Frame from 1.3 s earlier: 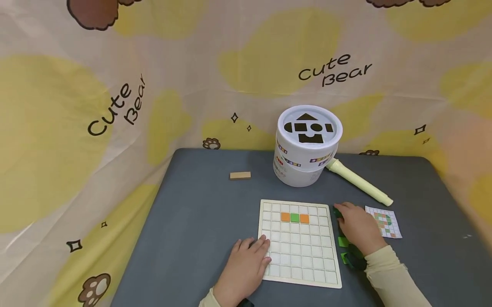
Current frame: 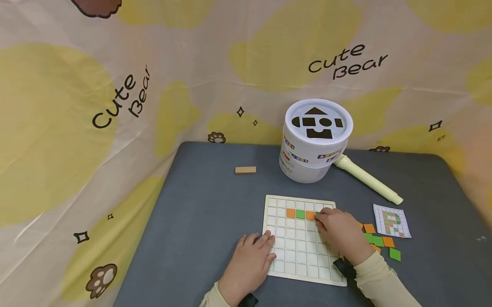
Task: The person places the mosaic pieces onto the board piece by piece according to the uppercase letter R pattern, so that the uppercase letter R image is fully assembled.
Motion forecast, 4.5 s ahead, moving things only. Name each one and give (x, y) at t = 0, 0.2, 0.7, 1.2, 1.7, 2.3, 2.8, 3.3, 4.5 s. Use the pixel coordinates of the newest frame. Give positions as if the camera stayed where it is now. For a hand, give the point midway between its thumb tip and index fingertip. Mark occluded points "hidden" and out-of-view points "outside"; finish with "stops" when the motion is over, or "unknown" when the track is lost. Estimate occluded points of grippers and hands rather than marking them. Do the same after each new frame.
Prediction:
green square tile: (349, 241) (349, 241) (350, 240) (325, 232) (292, 223) stops
green square tile: (395, 254) (395, 254) (395, 254) (395, 254) (395, 254) (395, 254) (395, 254) (395, 254) (321, 227)
right hand: (315, 223) (340, 218) (347, 242) (321, 236) (290, 229) (312, 238) (371, 254) (389, 254) (320, 233)

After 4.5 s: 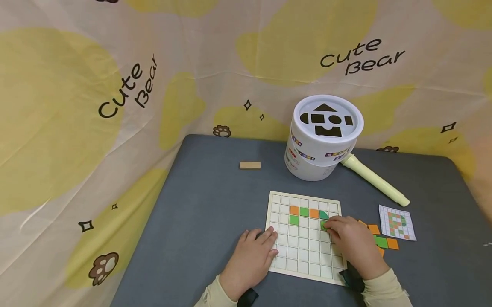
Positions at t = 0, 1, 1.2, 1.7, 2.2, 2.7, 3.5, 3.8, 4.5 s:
orange square tile: (362, 223) (362, 223) (362, 223) (362, 223) (358, 225) (335, 230) (296, 232) stops
right hand: (323, 231) (319, 237) (321, 240) (367, 231) (354, 229) (330, 230) (293, 235) (291, 235) (290, 244)

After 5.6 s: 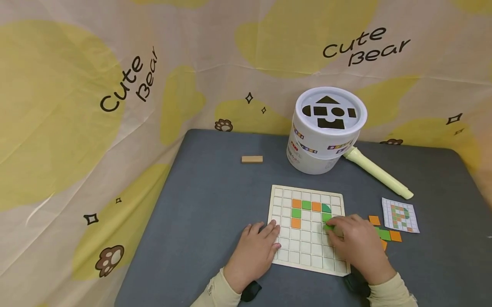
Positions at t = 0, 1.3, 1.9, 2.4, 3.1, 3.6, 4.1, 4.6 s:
green square tile: (328, 227) (305, 224) stops
orange square tile: (374, 220) (372, 220) (341, 224) (315, 226) stops
right hand: (326, 229) (370, 219) (334, 222) (310, 231) (306, 235) (345, 238) (357, 242) (359, 252)

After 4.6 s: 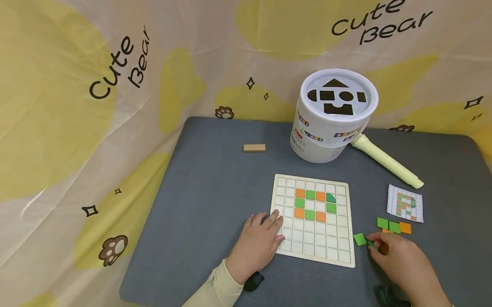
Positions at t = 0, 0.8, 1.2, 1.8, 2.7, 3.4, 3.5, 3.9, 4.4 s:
dark green quarter-circle tile: (371, 244) (332, 219) (331, 222) (330, 217) stops
right hand: (365, 243) (333, 220) (332, 230) (327, 226) (325, 225) (327, 223) (328, 223) (328, 224) (324, 229)

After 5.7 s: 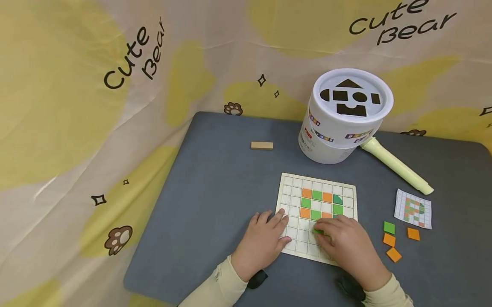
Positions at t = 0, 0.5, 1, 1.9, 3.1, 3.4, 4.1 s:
green square tile: (317, 231) (304, 223) stops
orange square tile: (413, 234) (413, 234) (411, 233) (317, 228) stops
orange square tile: (394, 254) (394, 254) (394, 254) (394, 254) (393, 253) (389, 251) (316, 240)
right hand: (314, 233) (301, 232) (407, 231) (313, 231) (390, 250) (385, 254) (313, 247)

